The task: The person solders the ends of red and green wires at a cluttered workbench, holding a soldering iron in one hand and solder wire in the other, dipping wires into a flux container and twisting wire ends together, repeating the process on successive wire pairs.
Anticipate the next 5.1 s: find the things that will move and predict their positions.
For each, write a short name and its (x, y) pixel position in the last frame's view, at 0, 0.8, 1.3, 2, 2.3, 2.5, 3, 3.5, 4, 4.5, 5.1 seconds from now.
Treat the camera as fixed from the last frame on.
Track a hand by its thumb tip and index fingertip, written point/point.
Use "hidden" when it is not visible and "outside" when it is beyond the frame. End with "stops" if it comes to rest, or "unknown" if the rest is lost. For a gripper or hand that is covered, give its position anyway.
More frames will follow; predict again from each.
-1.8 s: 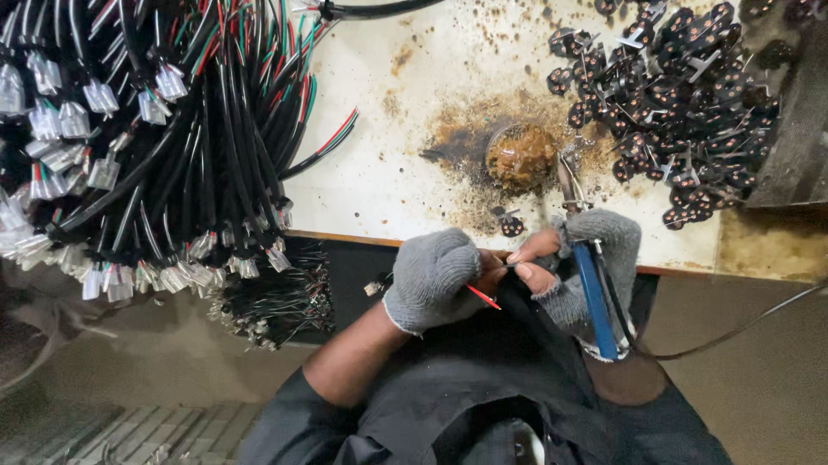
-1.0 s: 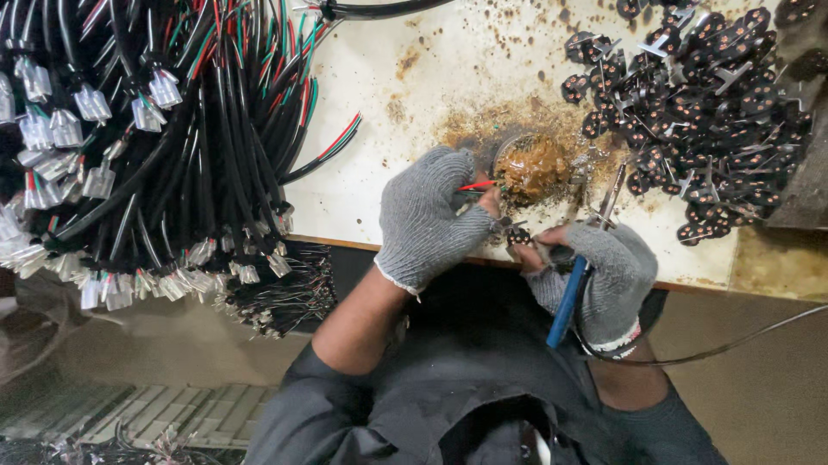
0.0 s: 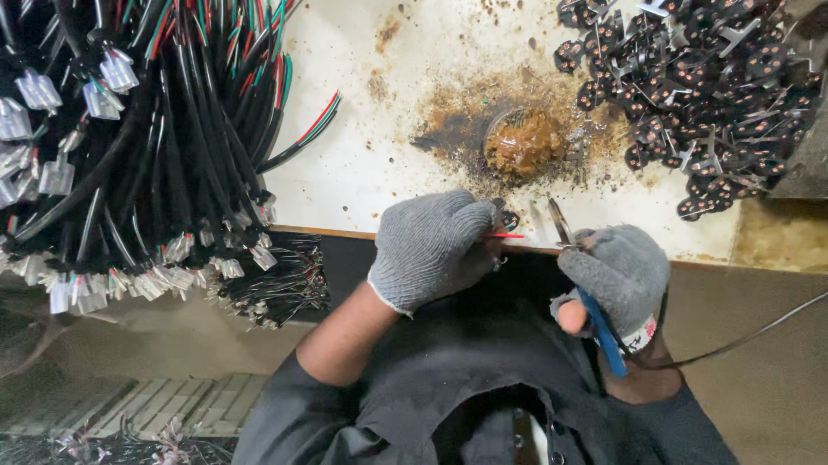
blue-handled soldering iron: (586, 291) (569, 310) (570, 309) (568, 308) (577, 306) (593, 296) (601, 253) (596, 244) (652, 259) (609, 257) (608, 257)
round black contact disc: (507, 220) (507, 220) (507, 220) (507, 220) (507, 220) (507, 220) (507, 220) (514, 238) (505, 209) (521, 217) (509, 204)
left hand: (496, 251)/(483, 232) (500, 252)/(488, 228) (502, 248)/(494, 226) (502, 246)/(489, 229) (506, 240)/(497, 223) (505, 250)/(494, 222) (503, 238)/(492, 222) (510, 246)/(497, 225) (502, 256)/(493, 247) (499, 264)/(501, 247) (505, 272)/(496, 251)
right hand: (539, 318)/(559, 258) (544, 291)/(539, 269) (539, 293)/(540, 268) (547, 295)/(542, 280) (547, 288)/(548, 271) (568, 284)/(571, 265) (602, 277)/(577, 250) (532, 237)/(542, 220) (577, 241)/(578, 225) (537, 262)/(607, 231) (538, 262)/(603, 235)

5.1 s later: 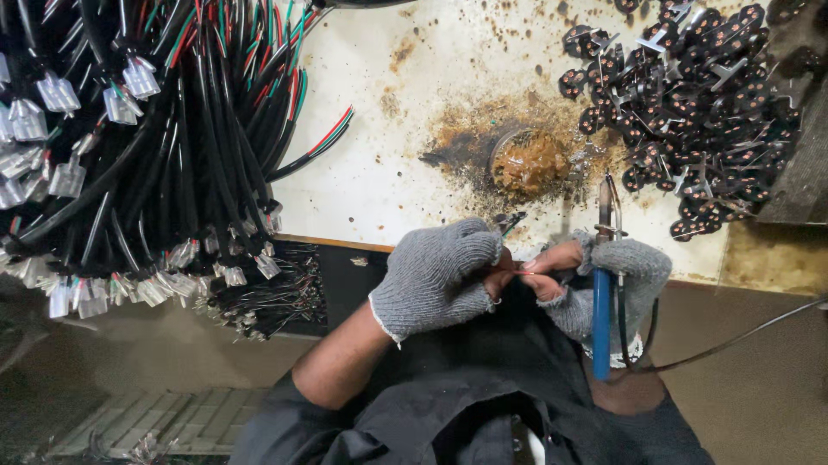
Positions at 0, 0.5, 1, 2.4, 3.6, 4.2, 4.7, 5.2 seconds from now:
blue-handled soldering iron: (603, 274) (598, 279) (610, 260) (610, 264) (564, 256) (554, 259) (555, 269) (564, 315)
black cable with red and green wires: (459, 267) (461, 270) (417, 201) (419, 209) (436, 251) (443, 248) (444, 243) (452, 248)
round black contact disc: (512, 220) (510, 220) (462, 126) (456, 125) (494, 230) stops
left hand: (505, 286)/(497, 265) (506, 287)/(493, 272) (479, 179)/(457, 179) (470, 182)/(453, 181) (480, 246)/(468, 242) (488, 243)/(470, 239) (490, 240)/(472, 231) (496, 248)/(477, 242)
right hand: (535, 277)/(599, 252) (528, 277)/(599, 260) (539, 233)/(612, 240) (544, 239)/(607, 235) (511, 239)/(529, 224) (500, 249)/(517, 230) (498, 267)/(519, 236) (534, 298)/(537, 280)

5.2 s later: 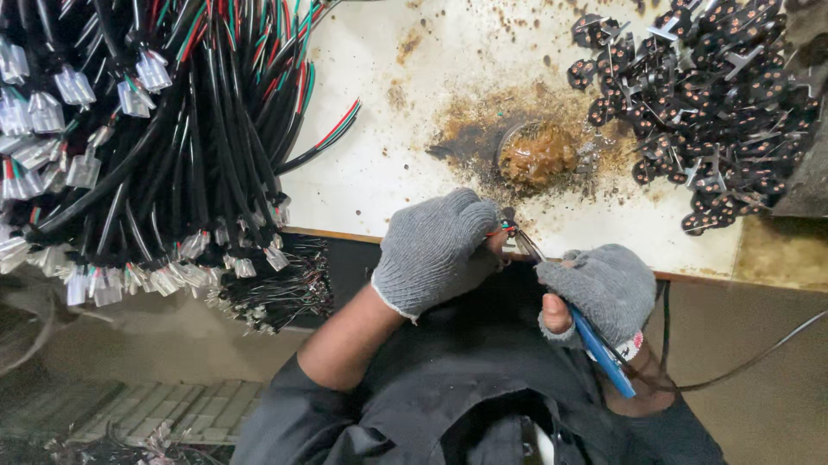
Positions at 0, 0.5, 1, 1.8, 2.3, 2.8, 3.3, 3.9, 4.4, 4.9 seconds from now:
blue-handled soldering iron: (572, 310) (564, 313) (575, 313) (568, 314) (579, 321) (588, 329) (593, 324) (628, 305) (596, 269) (570, 256)
black cable with red and green wires: (459, 242) (461, 243) (461, 243) (462, 244) (463, 243) (464, 244) (464, 244) (464, 245) (466, 244) (440, 246)
left hand: (504, 242)/(485, 236) (503, 241)/(489, 233) (504, 239)/(497, 228) (505, 243)/(497, 228) (507, 237)/(497, 228) (505, 237)/(495, 230) (506, 240)/(502, 222) (506, 235)/(495, 228) (505, 265)/(493, 244) (465, 263)/(472, 224)
right hand: (542, 293)/(545, 274) (538, 295)/(534, 277) (542, 293)/(547, 273) (540, 299)/(539, 280) (546, 300)/(551, 283) (548, 312)/(556, 296) (560, 315)/(566, 293) (601, 271)/(612, 255) (538, 268)/(587, 242) (517, 241)/(530, 232)

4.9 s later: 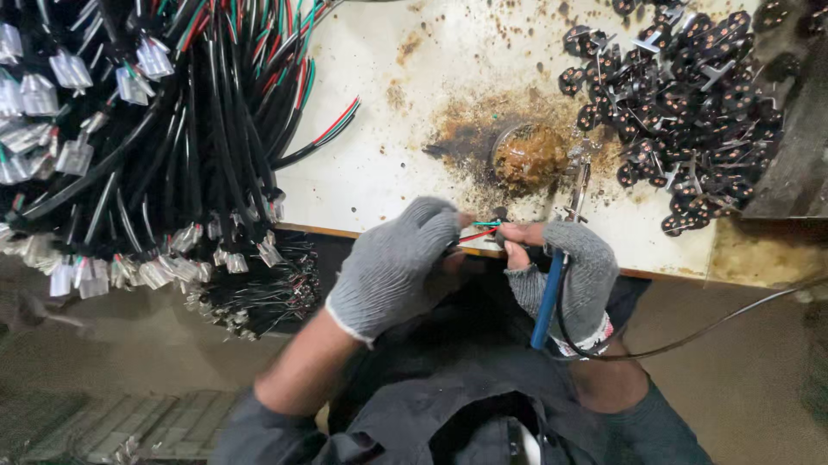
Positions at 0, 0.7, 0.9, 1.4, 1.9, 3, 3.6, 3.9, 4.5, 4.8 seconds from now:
blue-handled soldering iron: (559, 256) (593, 233) (575, 236) (662, 221) (581, 267) (576, 257) (567, 240) (560, 243) (610, 258) (605, 252)
round black contact disc: hidden hidden hidden hidden (509, 237) (525, 226) (501, 231) (508, 223) stops
black cable with red and green wires: hidden hidden hidden hidden hidden hidden hidden (241, 114) (446, 268) (445, 278)
left hand: (457, 262)/(465, 224) (569, 144)/(598, 84) (608, 450)/(644, 433) (493, 273)/(483, 260) (511, 258)/(496, 246) (496, 254)/(508, 228) (249, 159)/(227, 145) (265, 150)/(220, 123) (427, 291)/(437, 268) (432, 303)/(440, 279)
right hand: (507, 241)/(520, 232) (534, 219)/(597, 206) (519, 230)/(522, 212) (605, 186)/(666, 176) (520, 248)/(531, 236) (539, 237)/(539, 213) (506, 231)/(540, 223) (500, 239)/(531, 224) (532, 260)/(609, 229) (533, 247)/(601, 234)

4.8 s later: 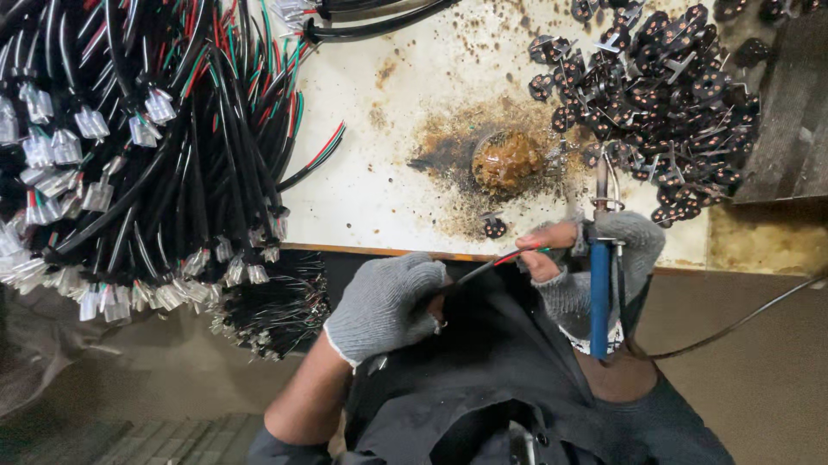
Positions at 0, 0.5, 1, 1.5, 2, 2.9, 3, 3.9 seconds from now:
blue-handled soldering iron: (600, 251) (597, 259) (611, 251) (601, 256) (607, 245) (591, 249) (575, 252) (570, 264)
black cable with red and green wires: (446, 287) (459, 273) (461, 272) (467, 272) (472, 274) (425, 225) (428, 225) (447, 255)
left hand: (437, 313)/(443, 289) (504, 266)/(492, 259) (510, 266)/(497, 258) (504, 268)/(504, 258) (521, 274)/(497, 259) (482, 197)/(460, 186) (480, 198)/(459, 187) (484, 251)/(470, 242)
right hand: (529, 250)/(595, 233) (520, 257)/(525, 249) (539, 249)/(543, 239) (528, 263)/(596, 238) (540, 264)/(543, 261) (534, 227)/(544, 222) (527, 233)/(536, 230) (507, 265)/(526, 229)

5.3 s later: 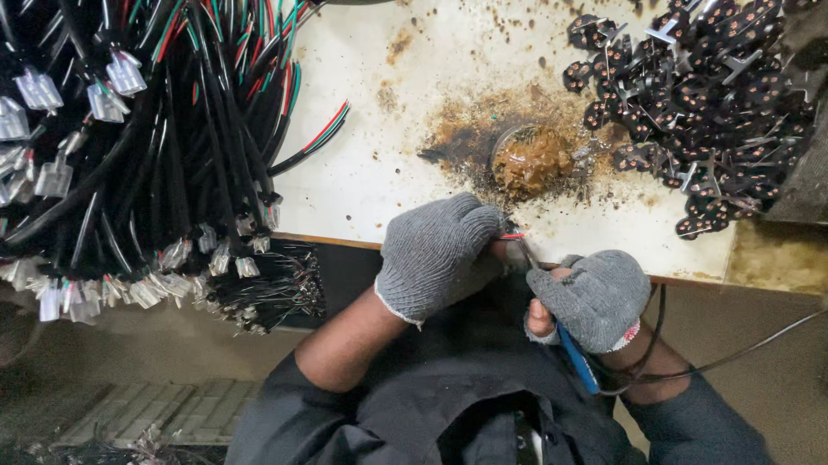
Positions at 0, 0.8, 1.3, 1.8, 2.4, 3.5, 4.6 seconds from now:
blue-handled soldering iron: (556, 316) (557, 318) (576, 313) (601, 250) (602, 248) (593, 261) (605, 256)
round black contact disc: (507, 227) (507, 227) (507, 227) (507, 227) (517, 249) (514, 233) (469, 125)
black cable with red and green wires: (463, 252) (465, 252) (467, 247) (465, 245) (465, 252) (458, 266) (419, 202)
left hand: (502, 249)/(487, 238) (510, 255)/(491, 239) (504, 233)/(495, 228) (500, 235)/(493, 228) (507, 254)/(492, 237) (493, 280)/(487, 267) (485, 174)/(467, 169)
right hand: (534, 304)/(529, 279) (536, 298)/(534, 279) (548, 305)/(553, 287) (567, 227)/(586, 212) (524, 236)/(533, 229) (520, 260)/(533, 257) (534, 250)/(594, 226)

